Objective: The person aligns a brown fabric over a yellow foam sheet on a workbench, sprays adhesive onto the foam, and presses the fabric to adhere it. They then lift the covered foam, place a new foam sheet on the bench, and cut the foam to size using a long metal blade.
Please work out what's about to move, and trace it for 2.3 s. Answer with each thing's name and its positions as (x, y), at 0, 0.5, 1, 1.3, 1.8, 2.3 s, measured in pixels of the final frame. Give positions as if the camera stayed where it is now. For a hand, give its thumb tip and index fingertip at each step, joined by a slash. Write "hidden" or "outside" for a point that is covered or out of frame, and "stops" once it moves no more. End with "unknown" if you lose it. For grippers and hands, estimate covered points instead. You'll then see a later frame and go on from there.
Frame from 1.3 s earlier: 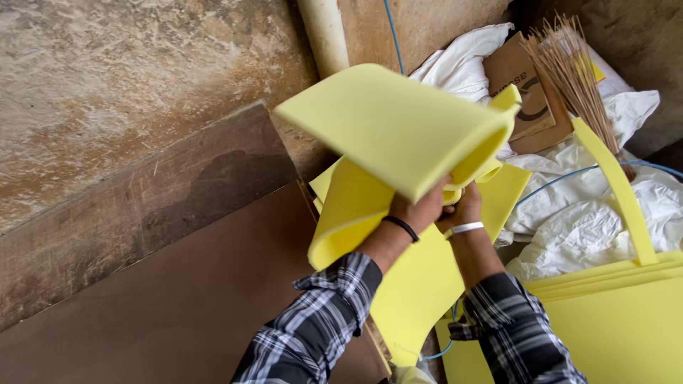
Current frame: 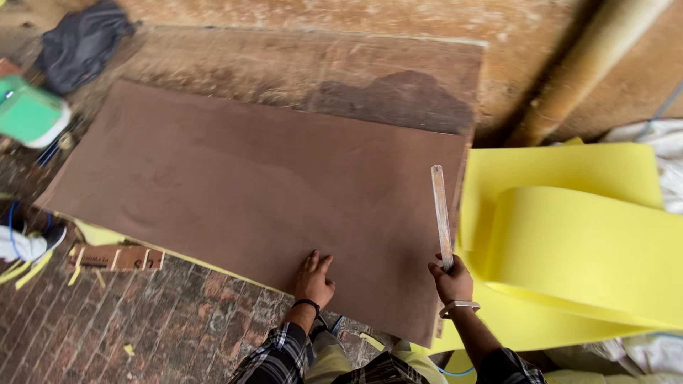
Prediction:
long metal blade: (441, 217) (345, 200) (289, 176) (237, 171) (175, 167) (119, 114)
left hand: (332, 280)/(329, 254) (245, 291)/(242, 278) (194, 262)/(193, 254) (164, 227)/(167, 220) (133, 190)/(128, 171) (118, 201)/(125, 176)
right hand: (431, 264)/(440, 256) (344, 242)/(351, 233) (289, 208)/(299, 187) (236, 207)/(251, 188) (175, 202)/(189, 182) (113, 139)/(132, 129)

